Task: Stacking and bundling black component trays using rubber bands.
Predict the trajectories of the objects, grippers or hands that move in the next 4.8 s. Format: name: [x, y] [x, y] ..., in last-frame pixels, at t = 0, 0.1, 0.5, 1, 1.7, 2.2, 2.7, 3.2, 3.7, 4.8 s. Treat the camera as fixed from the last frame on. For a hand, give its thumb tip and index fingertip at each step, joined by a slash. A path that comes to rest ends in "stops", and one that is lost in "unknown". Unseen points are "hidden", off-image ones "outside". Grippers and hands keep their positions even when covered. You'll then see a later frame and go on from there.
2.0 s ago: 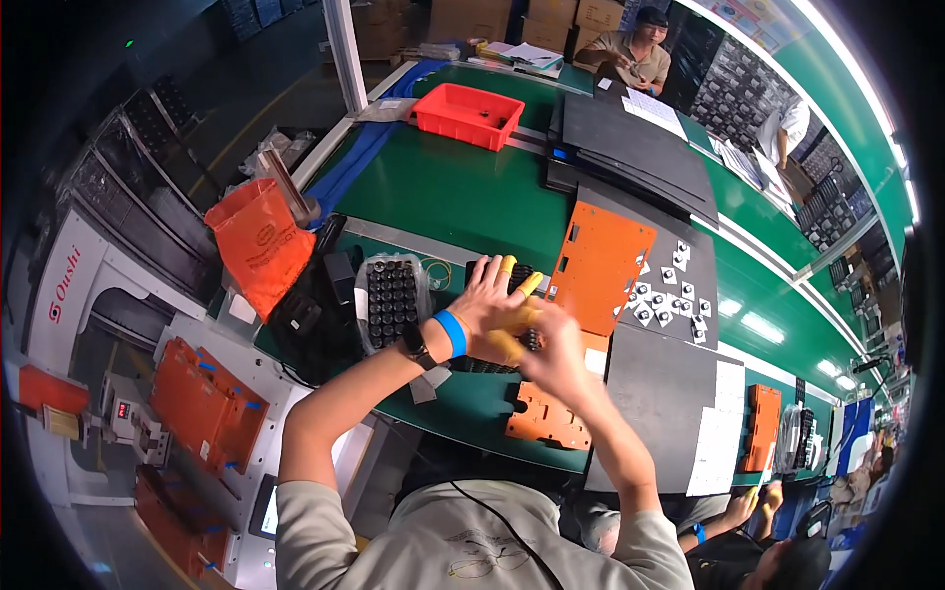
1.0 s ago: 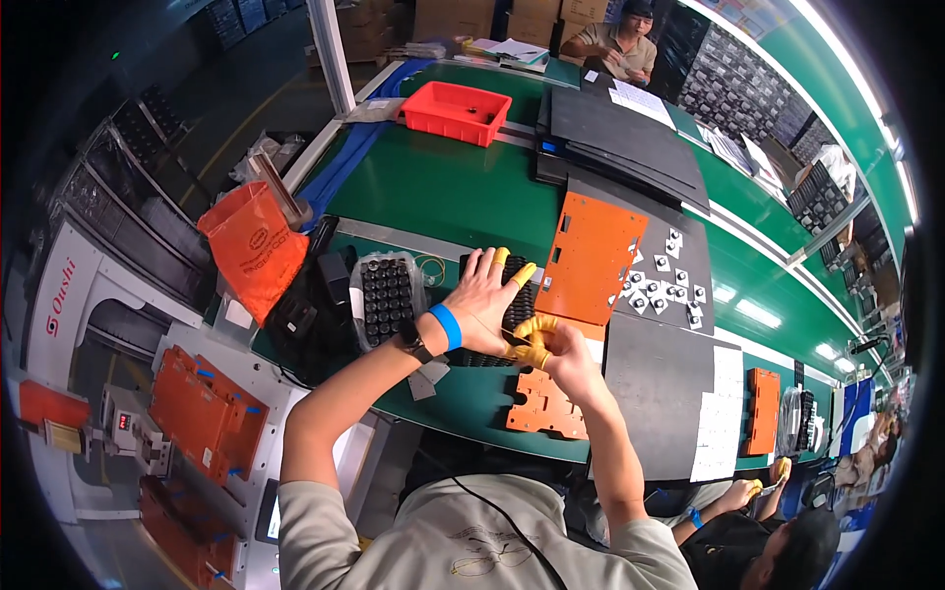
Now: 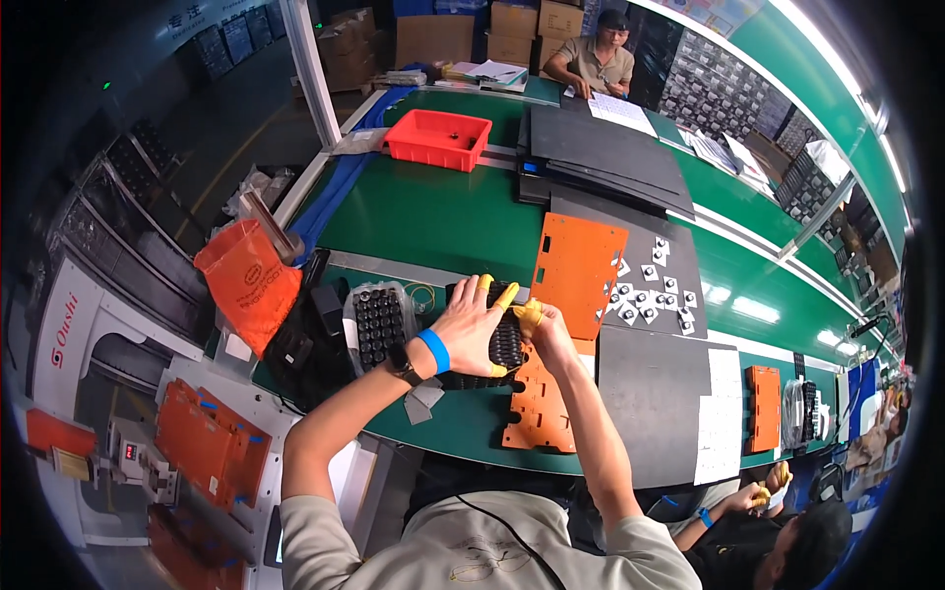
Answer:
yellow rubber band: [511, 310] [511, 312] [506, 339] [501, 341] [506, 336] [509, 334] [502, 328] [477, 296] [474, 275] [499, 329]
right hand: [523, 307]/[518, 314] [519, 318]/[521, 323] [510, 273]/[498, 264] [484, 268]/[466, 270] [494, 273]/[475, 279] [532, 264]/[524, 257] [511, 339]/[509, 326] [500, 294]/[492, 289] [469, 256]/[464, 250] [492, 266]/[479, 264]

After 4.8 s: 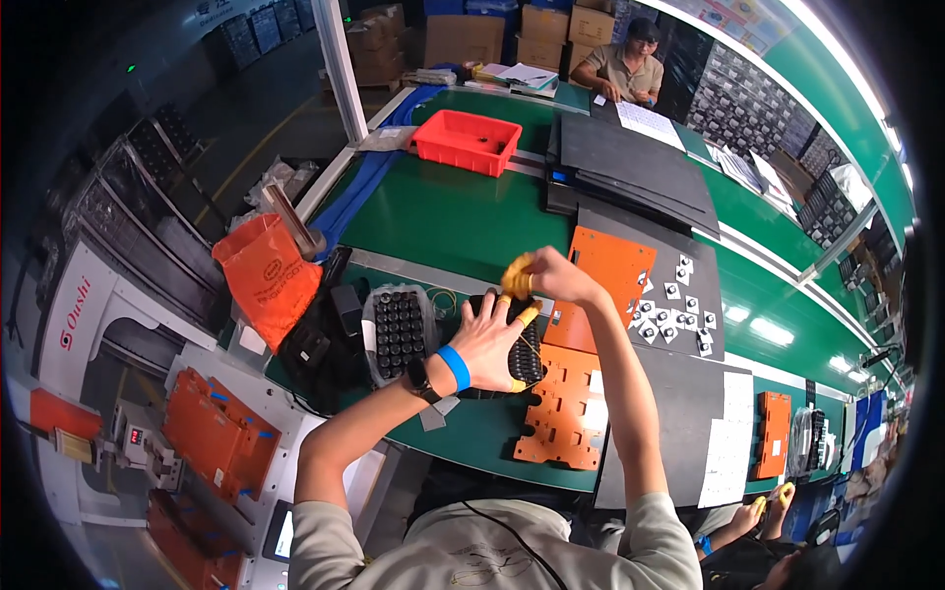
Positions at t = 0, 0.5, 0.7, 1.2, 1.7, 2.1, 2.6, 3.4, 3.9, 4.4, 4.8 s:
stack of black component trays: [505, 344] [508, 344] [543, 349] [509, 342] stops
yellow rubber band: [524, 344] [526, 345] [561, 352] [531, 345] [533, 328] [524, 340] [500, 313] [498, 282] hidden hidden hidden
right hand: [522, 279]/[509, 276] [505, 294]/[497, 290] [505, 242]/[496, 234] [522, 294]/[503, 303] [537, 290]/[541, 284] [525, 327]/[514, 308] [523, 305]/[516, 303] [513, 263]/[511, 265] [494, 272]/[486, 269] [481, 285]/[473, 284] [511, 302]/[509, 298]

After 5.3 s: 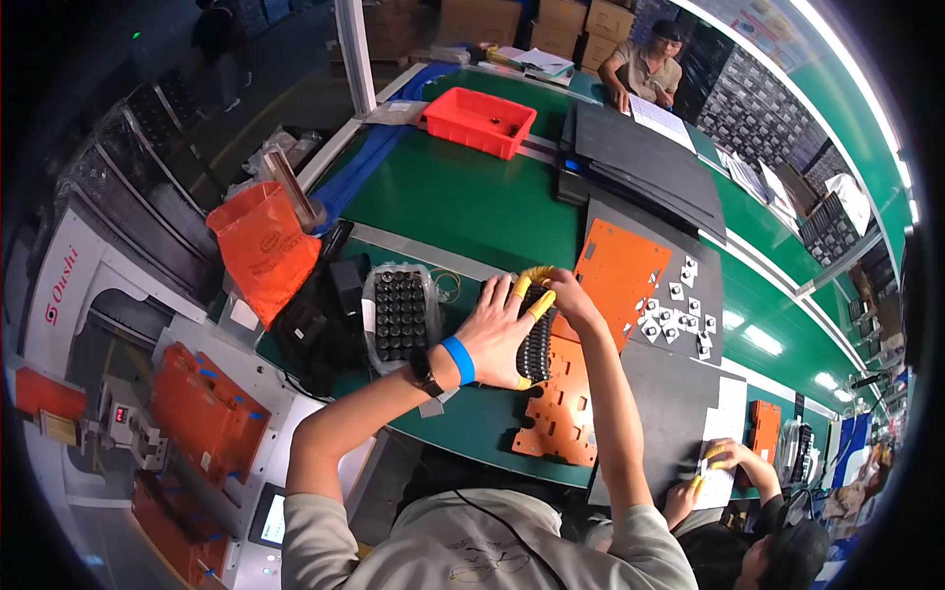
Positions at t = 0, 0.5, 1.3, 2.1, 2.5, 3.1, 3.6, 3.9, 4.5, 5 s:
yellow rubber band: hidden hidden [550, 374] [510, 387] [513, 386] [507, 383] [501, 381] [499, 381] [496, 380] [505, 382]
left hand: [537, 375]/[550, 292] [537, 371]/[535, 286] [525, 377]/[505, 291] [483, 379]/[473, 339] [493, 381]/[476, 334] [516, 374]/[485, 310] [454, 327]/[466, 303] [445, 324]/[473, 313] [447, 323]/[468, 301] [452, 345]/[462, 313]
right hand: [545, 280]/[535, 273] [535, 382]/[547, 279] [543, 377]/[531, 287] [542, 374]/[531, 287] [536, 379]/[534, 288] [525, 379]/[555, 291] [559, 360]/[559, 304] [552, 350]/[543, 322] [550, 343]/[543, 312] [559, 364]/[558, 322]

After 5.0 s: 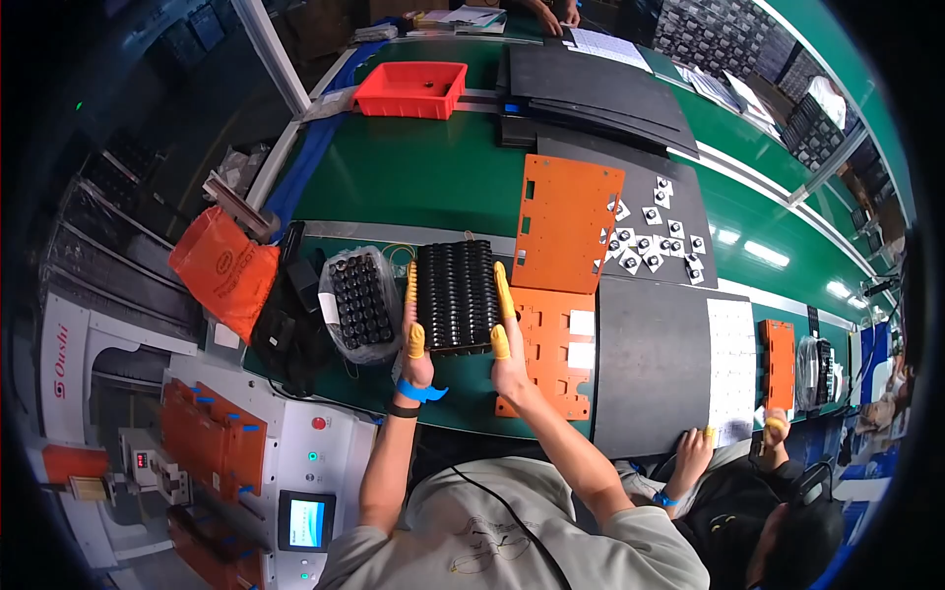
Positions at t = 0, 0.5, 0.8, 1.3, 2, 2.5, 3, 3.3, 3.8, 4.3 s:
yellow rubber band: [461, 348] [496, 311] [497, 311] [502, 297] hidden hidden hidden hidden hidden hidden
yellow rubber band: [399, 258] [399, 258] [399, 258] [399, 258] [399, 258] [399, 258] [399, 258] [402, 250] [406, 237] [373, 242]
left hand: [400, 322]/[408, 287] [489, 297]/[470, 244] [488, 295]/[473, 241] unknown
right hand: [504, 319]/[502, 274] [507, 341]/[503, 326] [510, 345]/[502, 329] [514, 356]/[514, 344] [469, 360]/[494, 254] [480, 364]/[497, 251] [475, 372]/[469, 264] [471, 352]/[460, 274] stops

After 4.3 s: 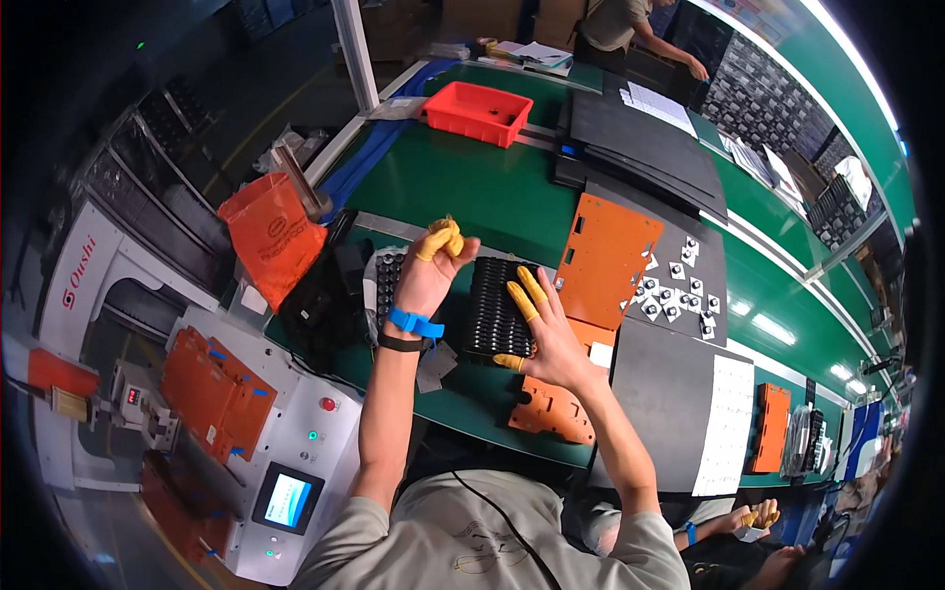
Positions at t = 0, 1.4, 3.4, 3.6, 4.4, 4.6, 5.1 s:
stack of black component trays: [503, 310] [509, 309] [535, 305] [532, 325] [526, 326] [508, 325] [512, 308]
yellow rubber band: [439, 239] [480, 274] hidden hidden hidden hidden [542, 315]
left hand: [438, 227]/[450, 226] [520, 367]/[517, 261] [507, 270]/[511, 239] [535, 309]/[554, 246] [555, 343]/[570, 270] [541, 343]/[556, 275] [537, 346]/[537, 264]
right hand: [504, 356]/[511, 286] [499, 357]/[547, 271] [481, 315]/[473, 295] [513, 289]/[508, 275] [552, 299]/[543, 294] [553, 313]/[540, 308] [557, 317]/[545, 317]

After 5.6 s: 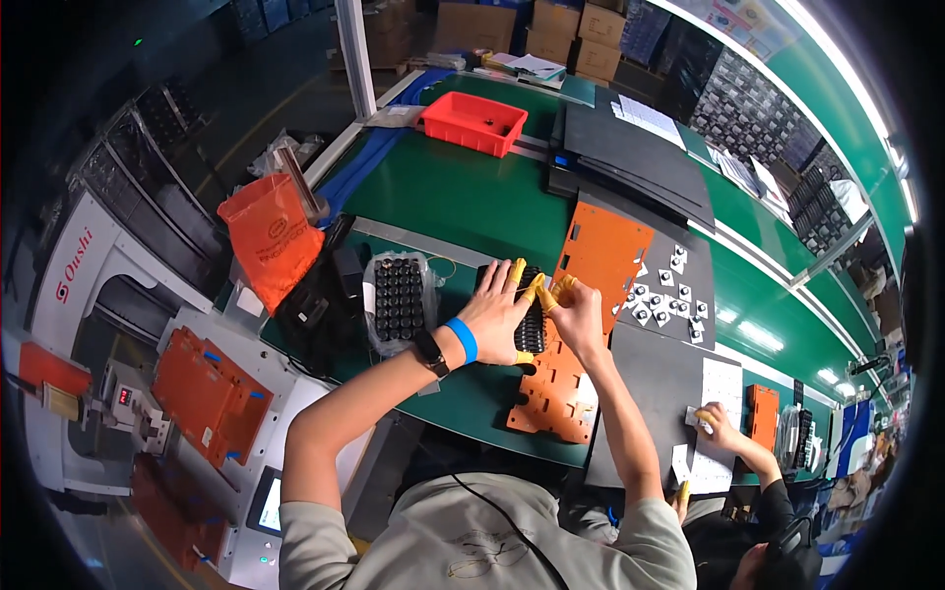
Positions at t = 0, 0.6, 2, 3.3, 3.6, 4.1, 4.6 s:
yellow rubber band: [543, 299] [506, 293] hidden hidden hidden hidden hidden
right hand: [542, 291]/[555, 297] [508, 294]/[496, 294] [521, 261]/[510, 269] [535, 273]/[526, 274] [529, 265]/[519, 266] [516, 249]/[505, 246] [501, 279]/[509, 245]

